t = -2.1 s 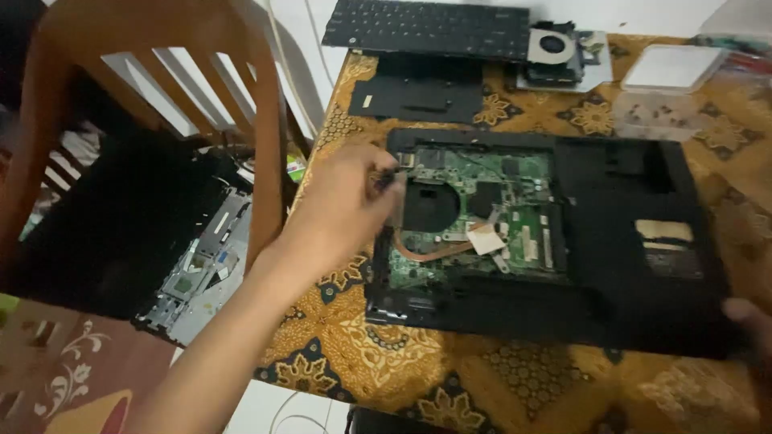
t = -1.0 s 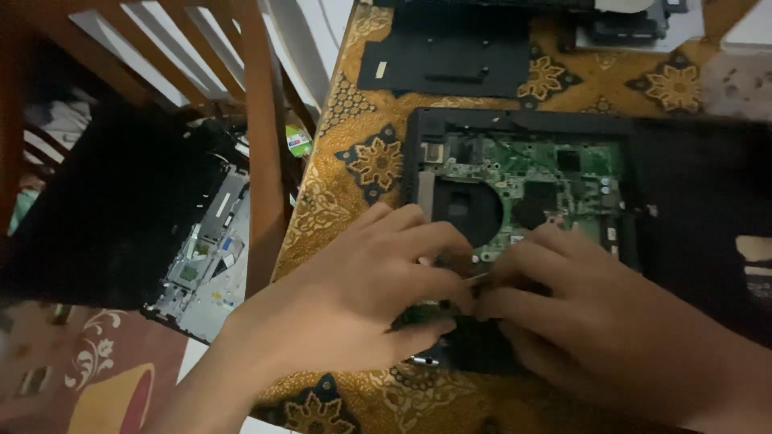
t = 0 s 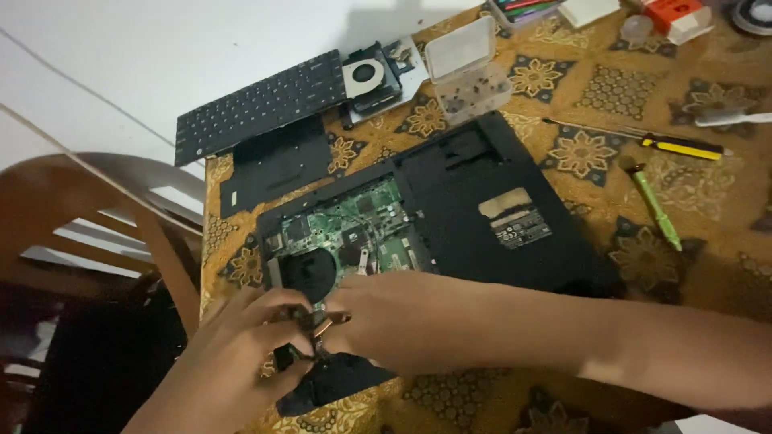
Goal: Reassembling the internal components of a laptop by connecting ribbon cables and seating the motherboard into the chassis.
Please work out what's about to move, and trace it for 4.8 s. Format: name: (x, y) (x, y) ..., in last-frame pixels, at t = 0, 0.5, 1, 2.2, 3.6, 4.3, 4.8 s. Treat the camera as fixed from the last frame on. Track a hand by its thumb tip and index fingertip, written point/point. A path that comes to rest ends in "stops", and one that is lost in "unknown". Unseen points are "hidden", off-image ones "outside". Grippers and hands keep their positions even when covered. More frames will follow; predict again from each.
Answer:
thin black wire: (316, 332) (322, 334) (323, 327) (291, 358) (297, 350) (293, 355) (295, 365)
left hand: (309, 370)/(306, 365) (317, 368)/(320, 365) (293, 378)/(310, 365) (285, 380)/(264, 393) (294, 433)/(290, 390) (297, 430)/(282, 400) (292, 402)/(293, 389)
right hand: (366, 339)/(339, 350) (369, 338)/(345, 348) (367, 352)/(355, 352) (311, 370)/(312, 372) (339, 397)/(337, 357) (330, 402)/(327, 373) (317, 381)/(324, 373)

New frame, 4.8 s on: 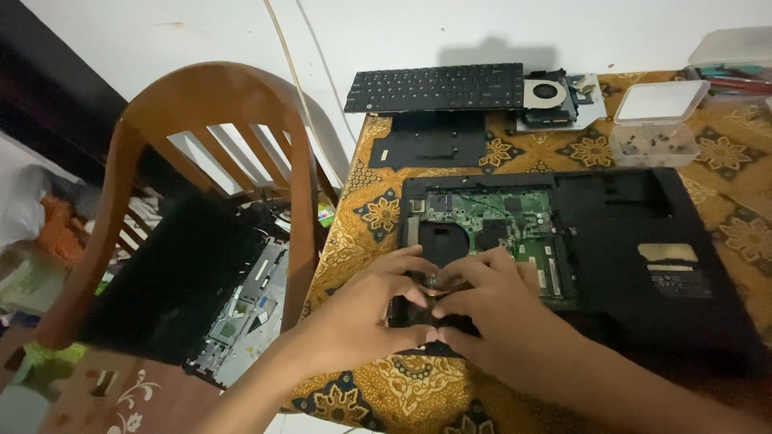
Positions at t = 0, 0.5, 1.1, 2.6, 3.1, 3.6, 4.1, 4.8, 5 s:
thin black wire: (432, 309) (433, 311) (436, 307) (454, 301) (453, 292) (462, 289) (470, 279) (451, 278) (451, 278)
left hand: (441, 333)/(431, 326) (428, 326)/(426, 314) (445, 320)/(424, 329) (438, 316)/(444, 322) (454, 305)/(452, 292) (475, 299)/(468, 292) (489, 297)/(491, 287) (473, 300)/(475, 305) (458, 290)/(452, 302)
right hand: (440, 331)/(439, 330) (434, 333)/(445, 337) (436, 334)/(447, 333) (484, 307)/(468, 309) (508, 283)/(488, 284) (488, 291)/(484, 296) (488, 271)/(500, 281) (488, 278)/(486, 286) (491, 260)/(503, 280)

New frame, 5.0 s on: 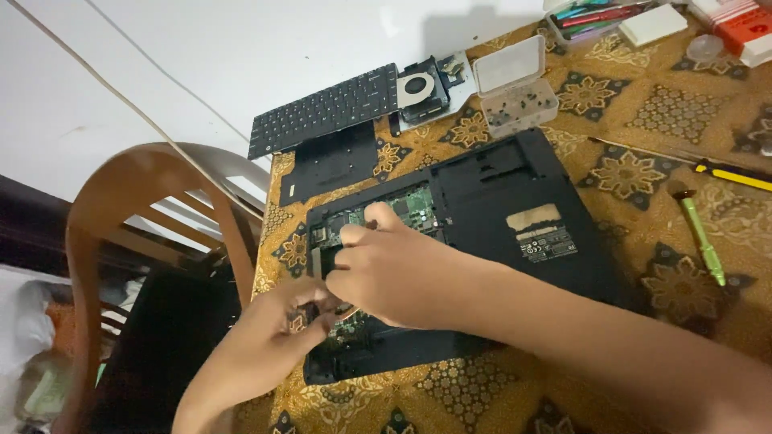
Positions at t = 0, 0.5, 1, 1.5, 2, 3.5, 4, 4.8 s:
thin black wire: (323, 306) (289, 272) (288, 321) (296, 326) (336, 342) hidden hidden hidden
left hand: (337, 314)/(335, 326) (272, 291)/(264, 319) (222, 295)/(227, 316) (223, 329)/(187, 309) (329, 352)/(340, 339) (328, 358)/(330, 337) (329, 354)/(322, 325) (330, 354)/(322, 320)
right hand: (359, 277)/(371, 294) (336, 230)/(331, 253) (360, 314)/(367, 314) (357, 330)/(357, 333) (348, 334)/(368, 343) (337, 345)/(353, 334) (328, 352)/(342, 324) (326, 357)/(329, 320)

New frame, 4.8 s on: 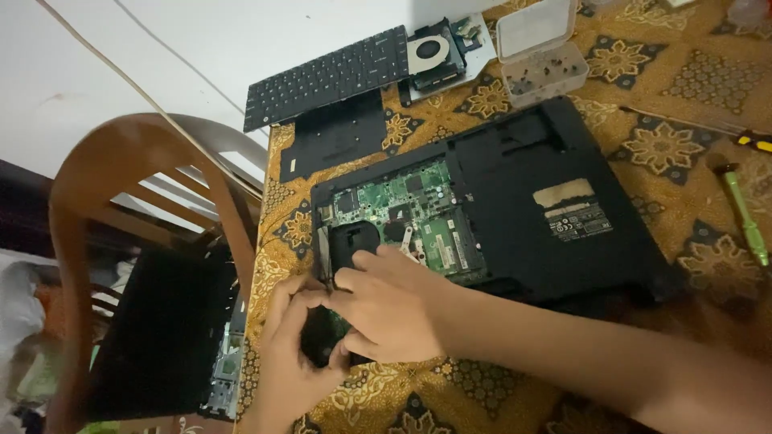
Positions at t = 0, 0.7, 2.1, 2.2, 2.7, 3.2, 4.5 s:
left hand: (343, 336)/(333, 301) (341, 339)/(335, 302) (349, 328)/(357, 318) (350, 325)/(359, 325) (365, 330)/(380, 320) (370, 322)/(378, 312) (389, 335)/(372, 322)
right hand: (339, 339)/(339, 301) (343, 321)/(365, 328) (362, 335)/(375, 328) (375, 325)/(391, 328) (376, 284)/(401, 286) (379, 291)/(396, 291) (414, 324)/(406, 314)

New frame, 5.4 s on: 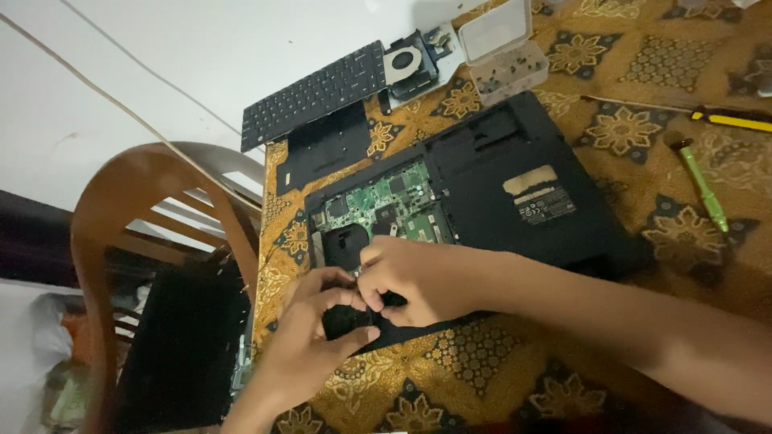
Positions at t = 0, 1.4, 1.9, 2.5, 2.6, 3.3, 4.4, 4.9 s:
thin black wire: (365, 305) (353, 315) (361, 309) (327, 323) (319, 326) (329, 303) (298, 318) hidden
left hand: (377, 333)/(375, 315) (359, 340)/(350, 331) (359, 328)/(363, 327) (308, 331)/(322, 316) (296, 331)/(314, 321) (291, 345)/(314, 306) (318, 358)/(297, 360) (312, 365)/(306, 366)
right hand: (383, 318)/(389, 314) (383, 319)/(388, 311) (383, 314)/(385, 306) (385, 314)/(383, 309) (384, 314)/(383, 309) (390, 310)/(354, 311) (363, 310)/(338, 318) (331, 299)/(315, 311)

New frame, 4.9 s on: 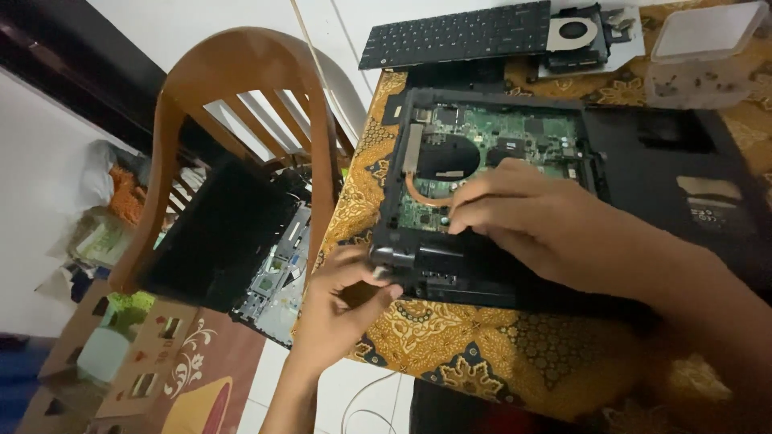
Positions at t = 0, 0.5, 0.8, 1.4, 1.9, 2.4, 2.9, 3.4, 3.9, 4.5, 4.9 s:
thin black wire: hidden hidden hidden hidden hidden (308, 305) (318, 289) (311, 294) (337, 308) hidden hidden
left hand: (400, 290)/(397, 289) (370, 266)/(351, 251) (300, 236)/(285, 245) (409, 306)/(416, 278) (421, 285)/(420, 279) (362, 290)/(374, 299) (213, 268)/(223, 303) (199, 239)/(203, 251) (284, 258)/(312, 263) (342, 231)/(369, 210) (405, 198)/(394, 183)
right hand: (481, 230)/(452, 237) (482, 238)/(454, 245) (480, 247)/(451, 249) (477, 248)/(453, 253) (468, 246)/(444, 254) (470, 248)/(446, 252) (469, 252)/(446, 255) (470, 259)/(445, 259) (471, 258)/(445, 259) (477, 245)/(449, 254) (487, 246)/(455, 254)

